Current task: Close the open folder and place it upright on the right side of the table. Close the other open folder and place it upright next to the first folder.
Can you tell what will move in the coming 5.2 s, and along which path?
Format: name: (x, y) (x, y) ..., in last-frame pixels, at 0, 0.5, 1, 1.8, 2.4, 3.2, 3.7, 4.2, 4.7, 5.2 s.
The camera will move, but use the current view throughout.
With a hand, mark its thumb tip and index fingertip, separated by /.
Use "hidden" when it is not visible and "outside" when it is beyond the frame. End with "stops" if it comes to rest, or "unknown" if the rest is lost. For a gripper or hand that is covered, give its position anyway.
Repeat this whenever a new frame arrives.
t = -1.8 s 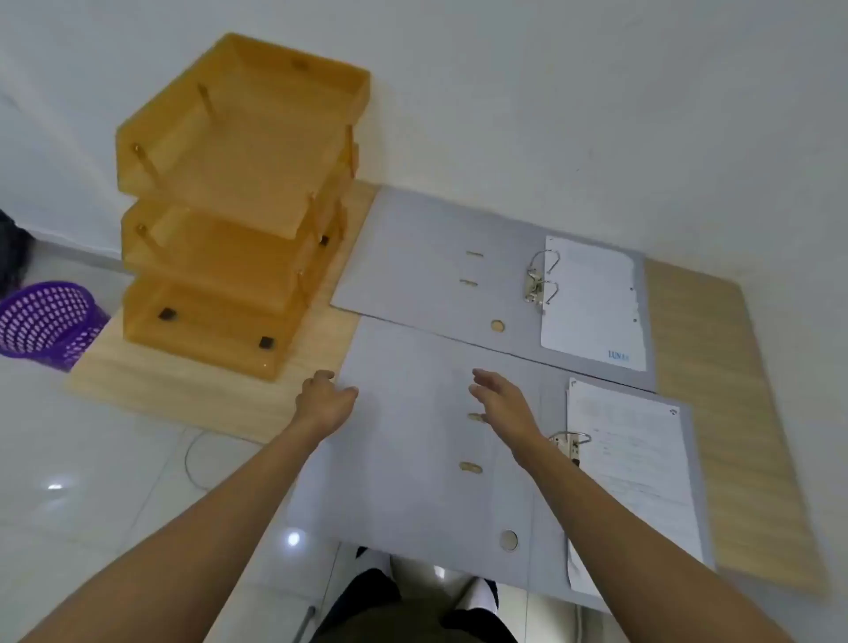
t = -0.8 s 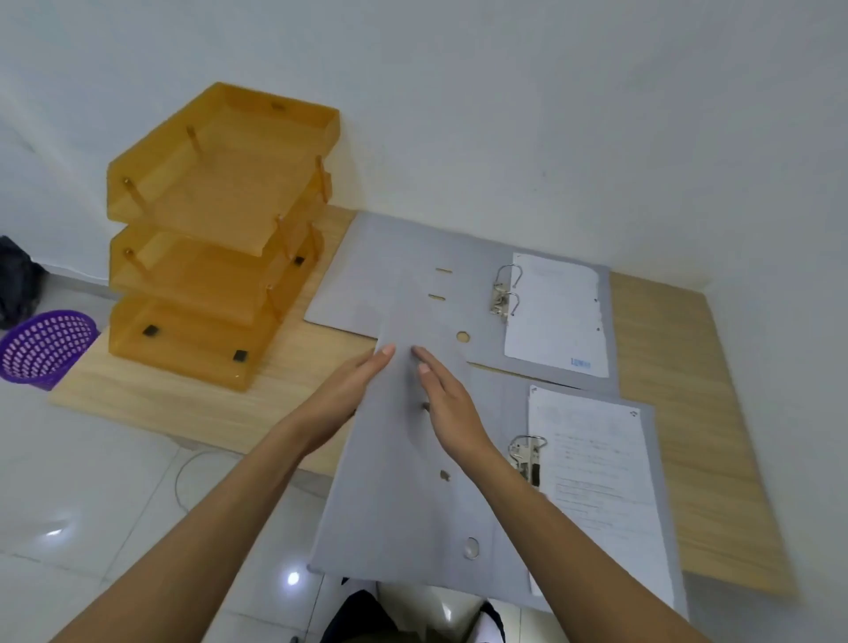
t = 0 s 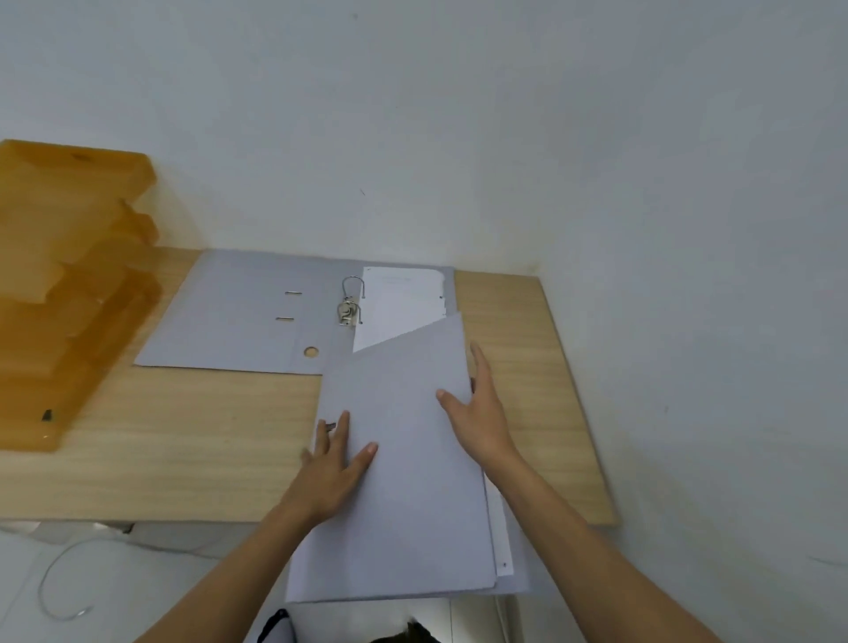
grey lever arch folder: (404, 471) (428, 494) (423, 497) (492, 437) (542, 329) (574, 293) (576, 279) (573, 273) (574, 287) (574, 287)
left hand: (371, 444)/(342, 412) (389, 485)/(348, 472) (393, 484)/(361, 477) (503, 372)/(510, 372) (545, 350)/(530, 292) (584, 324)/(565, 270) (588, 311)/(573, 264) (571, 305)/(560, 286) (462, 328)/(464, 331) (267, 341)/(270, 342)
right hand: (438, 393)/(467, 345) (488, 467)/(505, 433) (467, 489)/(487, 459) (522, 363)/(522, 357) (542, 338)/(563, 298) (600, 299)/(603, 314) (600, 315)/(604, 300) (594, 304)/(601, 303) (497, 324)/(496, 325) (345, 328)/(344, 329)

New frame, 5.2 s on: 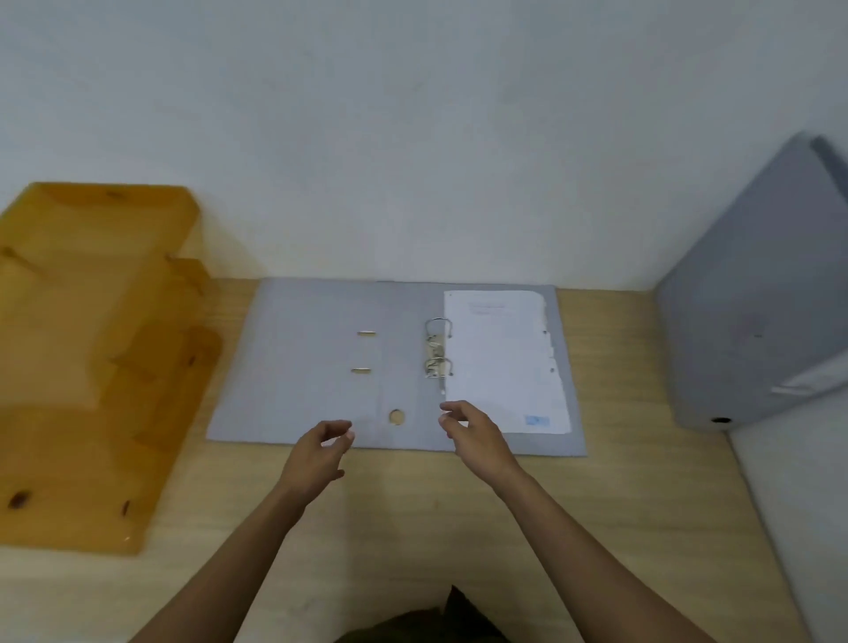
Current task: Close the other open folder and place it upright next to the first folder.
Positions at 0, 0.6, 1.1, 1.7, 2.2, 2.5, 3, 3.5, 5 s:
grey lever arch folder: (400, 365) (422, 369) (446, 377) (437, 385) (469, 373) (496, 386) (500, 403) (493, 407) (637, 341)
left hand: (349, 431)/(351, 425) (250, 421)/(225, 404) (262, 401)/(264, 394) (283, 351)/(313, 341) (451, 356)/(437, 334) (455, 416)/(428, 384) (467, 436)/(436, 415) (472, 448)/(438, 416) (696, 465)/(654, 367)
right hand: (443, 414)/(438, 406) (358, 418)/(364, 396) (349, 410)/(352, 392) (308, 349)/(315, 327) (459, 332)/(456, 301) (574, 395)/(571, 347) (590, 432)/(601, 393) (557, 443)/(564, 413) (724, 437)/(742, 376)

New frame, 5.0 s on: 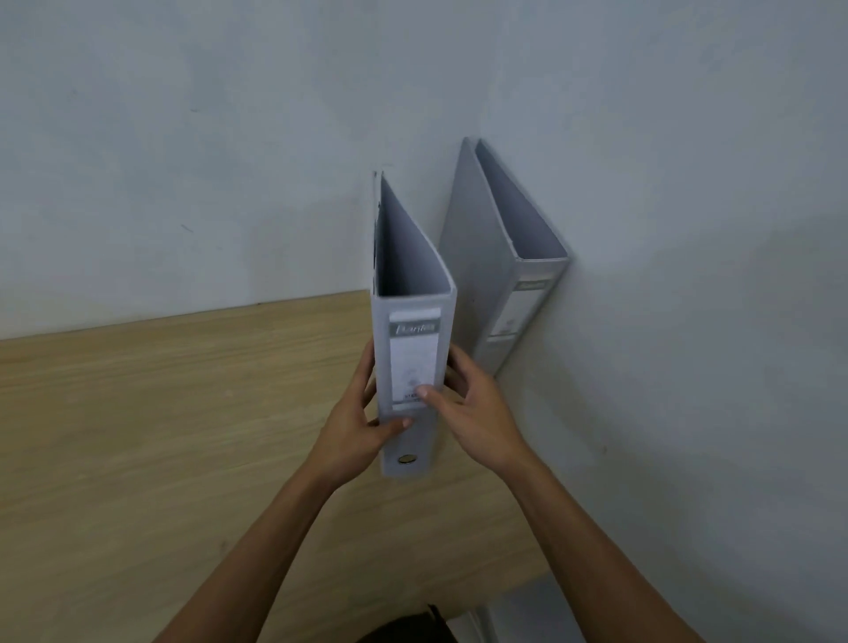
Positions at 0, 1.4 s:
grey lever arch folder: (408, 325) (460, 275)
left hand: (414, 419)/(380, 344) (450, 353)/(427, 286)
right hand: (416, 388)/(429, 334) (482, 329)/(492, 329)

